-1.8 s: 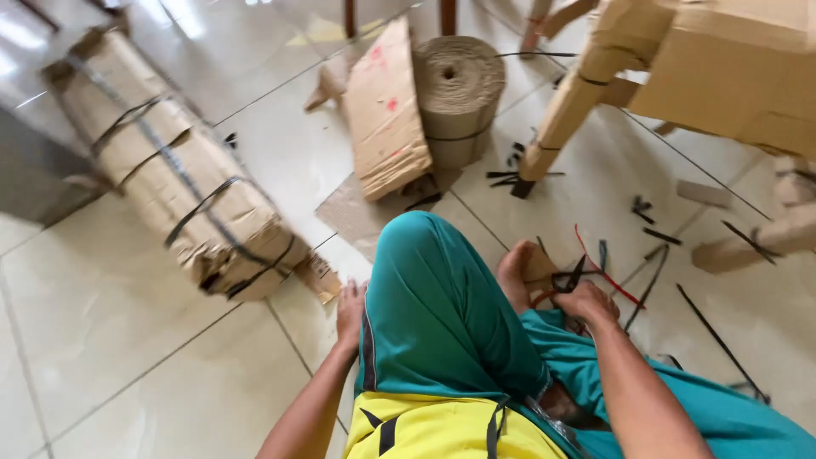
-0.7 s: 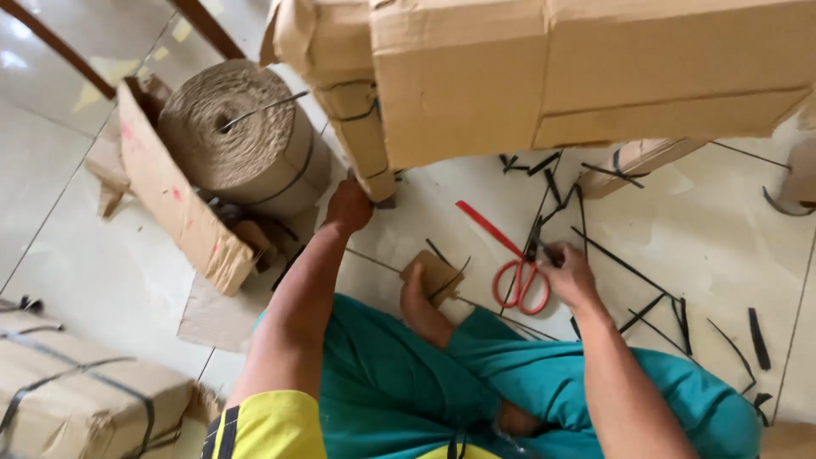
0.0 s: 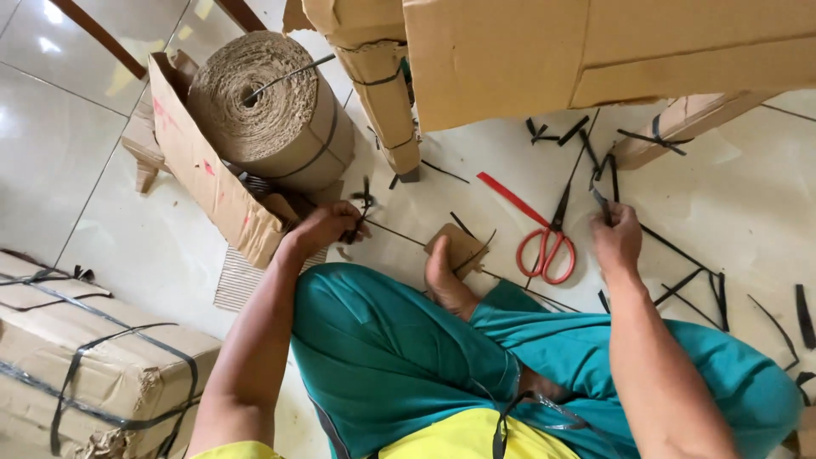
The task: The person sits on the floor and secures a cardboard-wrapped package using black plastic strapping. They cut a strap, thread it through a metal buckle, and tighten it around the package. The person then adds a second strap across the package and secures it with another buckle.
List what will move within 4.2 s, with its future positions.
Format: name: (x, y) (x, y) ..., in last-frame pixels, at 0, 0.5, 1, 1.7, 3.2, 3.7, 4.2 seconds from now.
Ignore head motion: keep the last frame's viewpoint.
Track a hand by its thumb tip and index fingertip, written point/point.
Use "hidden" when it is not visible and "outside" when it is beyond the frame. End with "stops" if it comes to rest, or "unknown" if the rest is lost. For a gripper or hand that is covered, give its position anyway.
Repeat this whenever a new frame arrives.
cardboard-wrapped chair: (567, 54) (567, 54) (567, 54) (567, 54) outside outside outside
red-handled scissors: (549, 245) (549, 245) (548, 248) (677, 265) (677, 254) stops
red plastic strip: (513, 199) (513, 199) (513, 199) (602, 206) (584, 202) stops
black plastic strap: (602, 204) (671, 213) (742, 217) stops
knotted black strap scraps: (361, 210) (444, 230) stops
left hand: (357, 222)/(364, 221) (365, 209)/(364, 198) (456, 242)/(439, 247) (423, 263)/(415, 243) unknown
right hand: (592, 217)/(604, 209) (692, 219)/(716, 202) (553, 246)/(553, 231) (703, 265)/(714, 249) (504, 90)/outside (458, 9)/outside (506, 26)/outside

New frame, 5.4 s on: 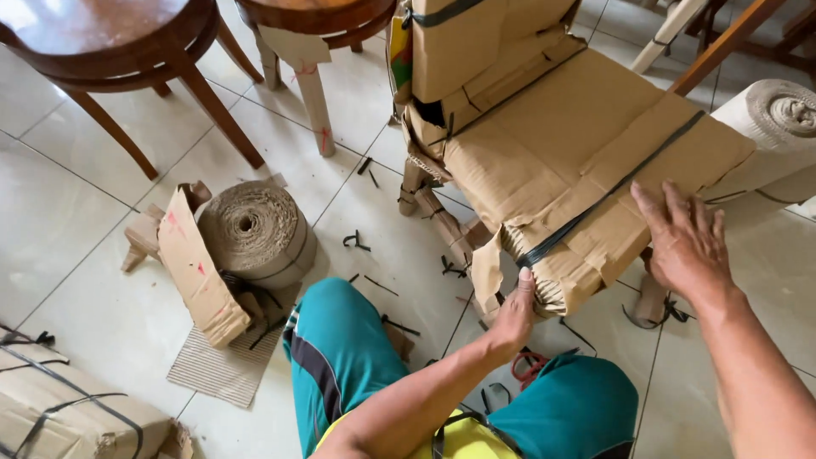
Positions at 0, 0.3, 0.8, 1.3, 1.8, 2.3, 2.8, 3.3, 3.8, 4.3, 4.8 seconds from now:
cardboard-wrapped chair: (561, 147) (564, 154) (545, 200) (550, 193) (537, 159) (554, 147) (550, 147) (571, 150) (537, 150) (499, 165) (495, 159)
red plastic strip: hidden hidden hidden hidden (645, 301) (733, 316) (520, 386) stops
black plastic strap: (571, 343) (571, 343) (571, 343) (571, 343) (603, 326) (706, 370) outside (645, 283) (584, 280) (476, 264) (468, 270)
left hand: (526, 272)/(545, 284) (490, 215)/(497, 214) (506, 172)/(494, 175) (508, 169)/(496, 170) (512, 165)/(499, 163) (520, 173)/(511, 172) (518, 174)/(513, 171) (615, 293)/(550, 268) (459, 253)/(465, 249) (371, 245)/(364, 229) (510, 223)/(502, 200)
right hand: (665, 245)/(638, 184) (639, 274)/(621, 210) (636, 269)/(628, 207) (508, 332)/(525, 331) (638, 314)/(635, 313) (758, 355)/(752, 353) outside (628, 265)/(610, 272) (550, 259)/(539, 260) (441, 242)/(447, 249) (424, 254)/(420, 258)

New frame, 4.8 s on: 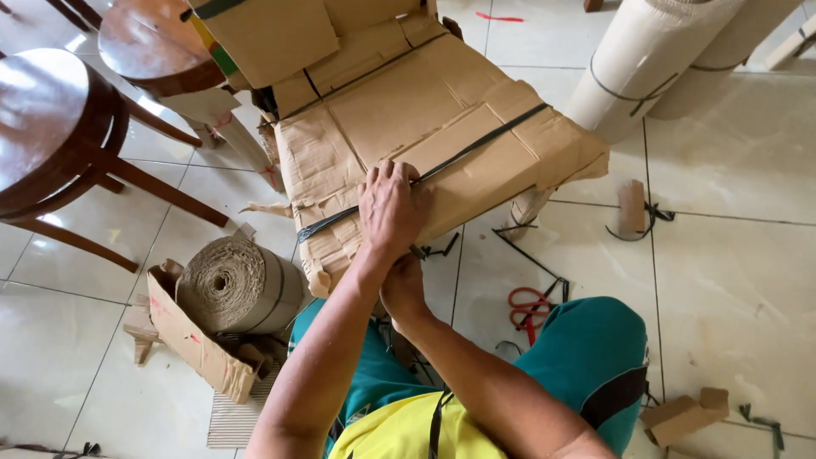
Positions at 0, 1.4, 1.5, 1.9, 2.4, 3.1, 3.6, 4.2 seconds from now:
black plastic strap: (416, 254) (442, 182) (439, 188) (432, 185) (426, 177) (471, 239) (461, 234) (453, 231)
left hand: (429, 196)/(414, 178) (428, 183)/(433, 179) (431, 187)/(435, 178) (432, 184)/(431, 183) (414, 173)/(418, 168) (467, 217)/(474, 214) (465, 238)/(464, 236) (457, 230)/(463, 233)
right hand: (366, 255)/(369, 258) (455, 186)/(445, 175) (454, 189)/(447, 182) (451, 180)/(457, 187) (459, 173)/(461, 177) (464, 230)/(456, 236) (461, 240)/(452, 248) (465, 221)/(456, 219)

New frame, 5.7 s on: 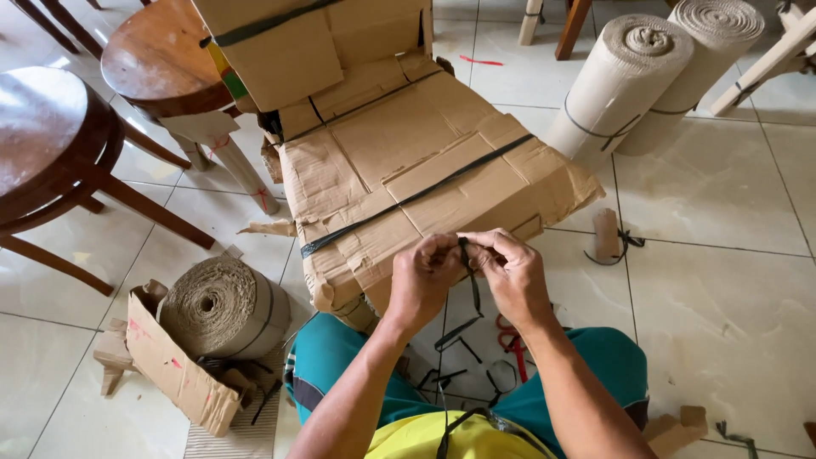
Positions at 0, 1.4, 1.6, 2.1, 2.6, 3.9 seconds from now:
black plastic strap: (468, 261) (464, 274) (465, 280) (456, 274) (446, 346) (506, 363)
left hand: (461, 251)/(461, 242) (446, 243)/(449, 238) (449, 245)/(452, 240) (445, 247)/(457, 261) (433, 334)/(441, 339) (436, 311)/(439, 318)
right hand: (465, 244)/(459, 234) (453, 257)/(446, 263) (463, 255)/(455, 267) (485, 244)/(475, 246) (465, 367)/(455, 354) (575, 383)/(567, 382)

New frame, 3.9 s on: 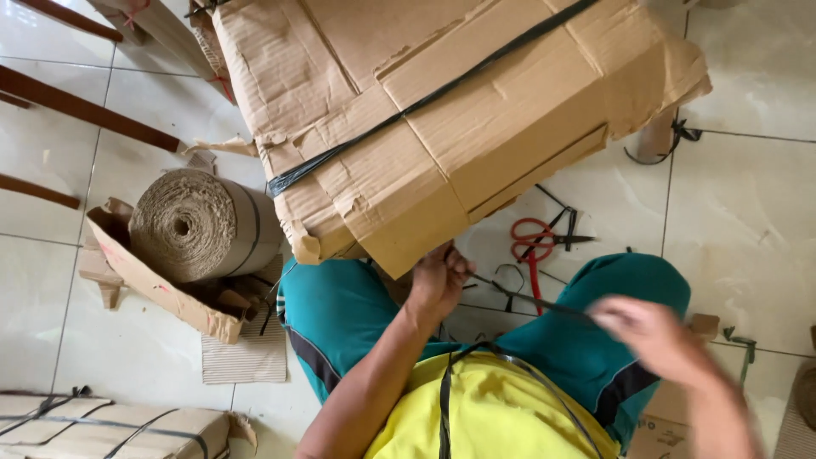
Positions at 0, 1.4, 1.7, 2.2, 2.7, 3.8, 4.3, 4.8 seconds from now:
black plastic strap: (529, 298) (565, 270) (553, 267) (553, 258) (549, 262) (541, 263) (540, 273) (546, 285)
left hand: (449, 238)/(453, 248) (552, 276)/(556, 263) (553, 274)/(549, 261) (550, 276)/(548, 245) (531, 263)/(533, 251) (529, 258)/(528, 254) (525, 258)/(530, 260) (526, 259)/(530, 265)
right hand: (607, 322)/(595, 316) (580, 266)/(574, 266) (564, 262)/(561, 259) (556, 269)/(556, 264) (554, 264)/(550, 268) (540, 261)/(540, 260) (538, 265)/(534, 258) (545, 266)/(542, 263)

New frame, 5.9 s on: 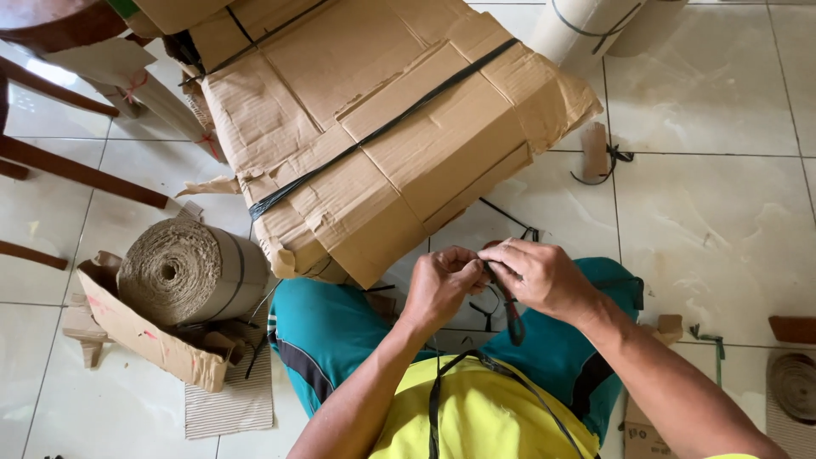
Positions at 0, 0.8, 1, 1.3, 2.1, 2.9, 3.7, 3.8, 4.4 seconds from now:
black plastic strap: (500, 287) (473, 264) (465, 271) (475, 237) (501, 232) (485, 226) (458, 236) (465, 234) (473, 248)
left hand: (482, 263)/(486, 265) (467, 261)/(471, 264) (458, 265)/(462, 266) (454, 255)/(457, 247) (481, 272)/(487, 258) (479, 243)/(476, 249) (475, 242)/(471, 247) (476, 239)/(474, 249) (479, 247)/(481, 259)
right hand: (489, 260)/(480, 253) (480, 270)/(485, 272) (472, 266)/(480, 279) (481, 227)/(471, 238) (518, 202)/(501, 209) (490, 225)/(481, 197) (472, 251)/(459, 235) (467, 253)/(462, 238) (472, 264)/(483, 250)

